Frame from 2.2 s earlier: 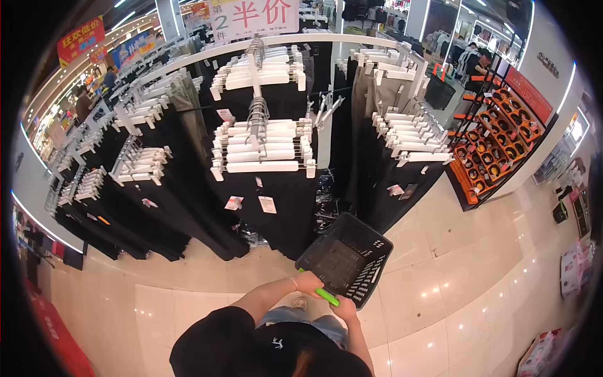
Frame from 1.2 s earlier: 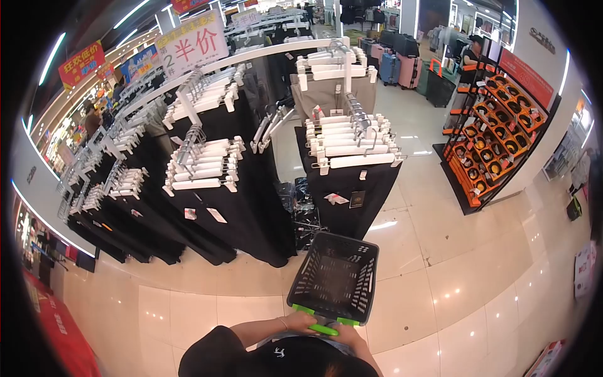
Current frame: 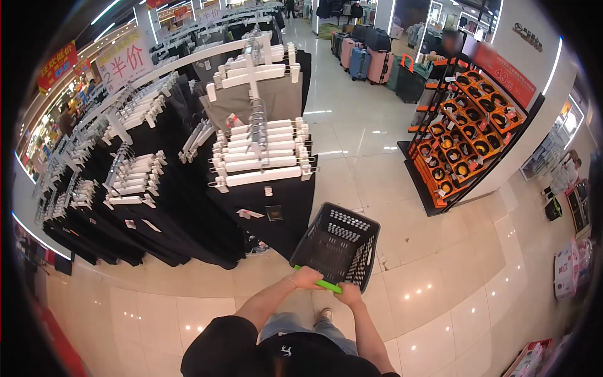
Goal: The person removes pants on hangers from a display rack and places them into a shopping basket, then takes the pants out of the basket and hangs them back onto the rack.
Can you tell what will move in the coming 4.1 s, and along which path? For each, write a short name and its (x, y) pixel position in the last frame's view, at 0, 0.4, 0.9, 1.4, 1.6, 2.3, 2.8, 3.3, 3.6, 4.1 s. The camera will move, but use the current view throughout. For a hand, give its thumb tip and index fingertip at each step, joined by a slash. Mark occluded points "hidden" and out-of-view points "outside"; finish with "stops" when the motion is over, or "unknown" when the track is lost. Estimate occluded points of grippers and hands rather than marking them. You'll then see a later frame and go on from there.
black shopping basket with green handle: (336, 247) (358, 193) (349, 133) (338, 96) (335, 86) (324, 67) (308, 59) (282, 52) (268, 48) (241, 50)
left hand: (323, 289)/(316, 281) (350, 246)/(338, 241) (347, 191)/(336, 191) (337, 150)/(327, 153) (334, 139)/(325, 141) (332, 116)/(325, 117) (322, 91)/(316, 93) (296, 78)/(291, 82) (279, 79)/(274, 82) (256, 74)/(253, 78)
right hand: (335, 293)/(339, 289) (358, 246)/(362, 236) (354, 195)/(354, 187) (344, 151)/(342, 146) (340, 140)/(338, 136) (339, 119)/(337, 117) (328, 95)/(323, 92) (298, 82)/(295, 81) (281, 81)/(278, 80) (259, 77)/(256, 77)

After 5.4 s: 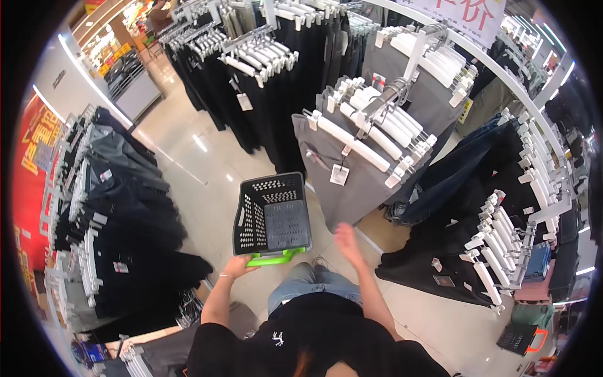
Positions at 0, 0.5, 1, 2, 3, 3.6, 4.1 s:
gray pants on white hanger: (343, 174) (341, 172) (339, 186) (342, 170) (349, 170) (335, 173) (329, 186)
bunch of gray pants on white hangers: (379, 123) (379, 123) (379, 123) (377, 129) (376, 128) (367, 140) (361, 153)
left hand: (259, 265)/(251, 259) (224, 261)/(219, 252) (253, 224)/(246, 212) (315, 107)/(319, 107) (319, 93)/(329, 88) (303, 109)/(312, 110) (302, 109)/(318, 114)
right hand: (335, 237)/(340, 224) (358, 201)/(365, 197) (376, 202)/(378, 196) (364, 189)/(376, 182) (382, 174)/(429, 163) (380, 182)/(414, 178) (374, 193)/(402, 189)

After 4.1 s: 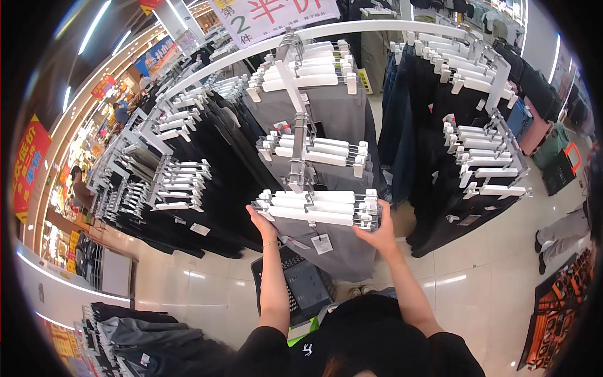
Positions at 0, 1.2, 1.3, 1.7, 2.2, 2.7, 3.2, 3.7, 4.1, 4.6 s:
gray pants on white hanger: (318, 239) (313, 212) (311, 212) (307, 223) (313, 222) (307, 225) (308, 241) (310, 231) stops
bunch of gray pants on white hangers: (318, 200) (314, 192) (312, 191) (313, 197) (312, 194) (307, 195) (307, 193) (312, 194) (311, 204) (305, 198)
left hand: (246, 207)/(261, 199) (244, 201)/(260, 190) (244, 202)/(250, 189) (255, 220)/(254, 210) (257, 217)/(253, 216) (252, 226)/(251, 225) (245, 242)/(247, 234) (246, 221)/(252, 210) (243, 228)/(249, 224) (253, 219)/(250, 208)
right hand: (356, 226)/(373, 202) (350, 207)/(372, 174) (351, 211)/(380, 171) (363, 234)/(366, 209) (369, 206)/(367, 199) (367, 206)/(365, 192) (368, 219)/(376, 188) (371, 217)/(374, 199) (356, 239)/(362, 211) (358, 228)/(367, 203)

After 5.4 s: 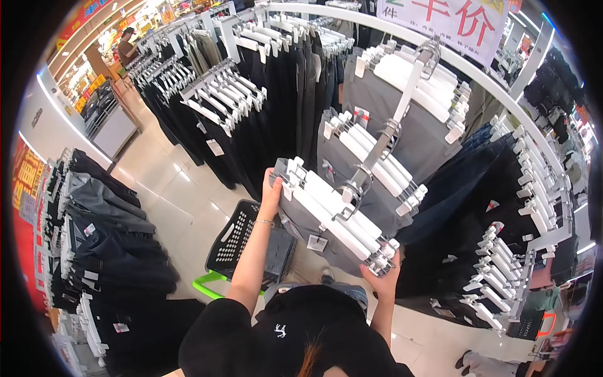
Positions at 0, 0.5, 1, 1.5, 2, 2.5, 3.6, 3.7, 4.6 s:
gray pants on white hanger: (320, 234) (331, 231) (336, 221) (342, 217) (327, 234) (334, 227) (332, 230) (332, 230) (323, 233)
bunch of gray pants on white hangers: (339, 207) (350, 211) (351, 203) (356, 194) (348, 211) (354, 205) (353, 201) (353, 202) (353, 206)
left hand: (280, 177)/(281, 172) (284, 174)/(295, 169) (281, 157)/(293, 152) (299, 122)/(322, 128) (278, 148)/(298, 152) (293, 138)/(309, 143) (312, 121)/(326, 126) (313, 125)/(324, 129) (287, 145)/(298, 146)
right hand: (361, 267)/(383, 244) (371, 258)/(391, 237) (371, 249)/(396, 226) (366, 248)/(401, 222) (363, 267)/(393, 240) (369, 255)/(402, 234) (374, 256)/(405, 224) (372, 257)/(402, 224) (367, 262)/(399, 232)

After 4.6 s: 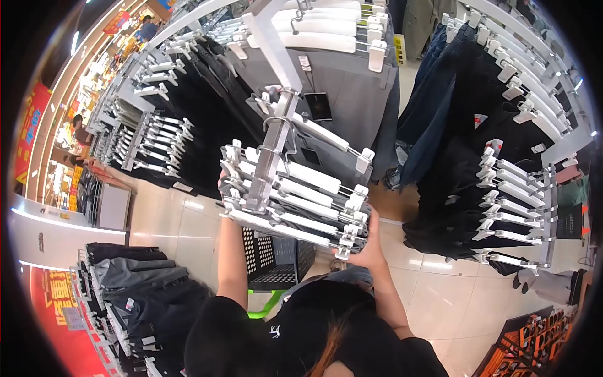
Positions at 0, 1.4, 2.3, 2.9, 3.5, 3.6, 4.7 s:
gray pants on white hanger: (285, 234) (274, 238) (270, 243) (267, 238) (268, 253) (267, 247) (267, 247)
bunch of gray pants on white hangers: (300, 196) (304, 179) (309, 181) (315, 184) (303, 186) (292, 195) (307, 196)
gray pants on white hanger: (320, 137) (320, 137) (320, 137) (320, 137) (320, 137) (320, 137) (335, 145)
left hand: (221, 163)/(235, 155) (212, 195)/(229, 192) (211, 197)/(226, 189) (263, 175)/(251, 137) (276, 172)/(266, 163) (273, 169)/(264, 171) (265, 167)/(270, 166)
right hand: (334, 252)/(362, 204) (342, 247)/(370, 190) (340, 247)/(375, 182) (337, 241)/(376, 186) (363, 243)/(375, 187) (388, 189)/(394, 163) (374, 119)/(374, 117)

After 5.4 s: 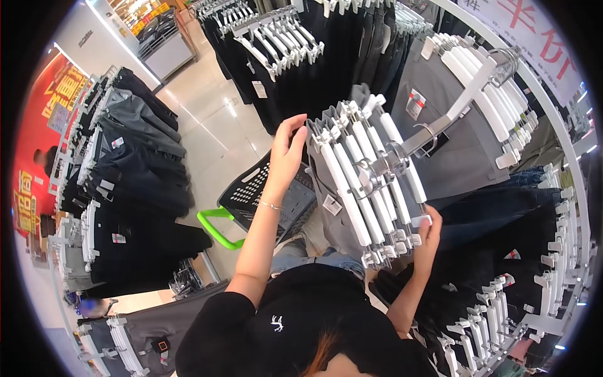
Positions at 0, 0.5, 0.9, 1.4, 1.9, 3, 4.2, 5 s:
gray pants on white hanger: (334, 200) (315, 200) (305, 208) (324, 236) (236, 219) (211, 171) (289, 204) (289, 204)
left hand: (304, 131)/(307, 121) (314, 147)/(309, 141) (295, 168)/(297, 162) (273, 187)/(273, 167) (179, 183)/(172, 161) (156, 168)/(150, 166) (248, 204)/(252, 206) (330, 129)/(333, 115)
right hand: (422, 219)/(424, 210) (364, 271)/(385, 259) (372, 268)/(383, 266) (394, 290)/(397, 294) (328, 242)/(321, 246) (289, 228)/(288, 222) (365, 277)/(377, 272) (356, 264)/(375, 268)

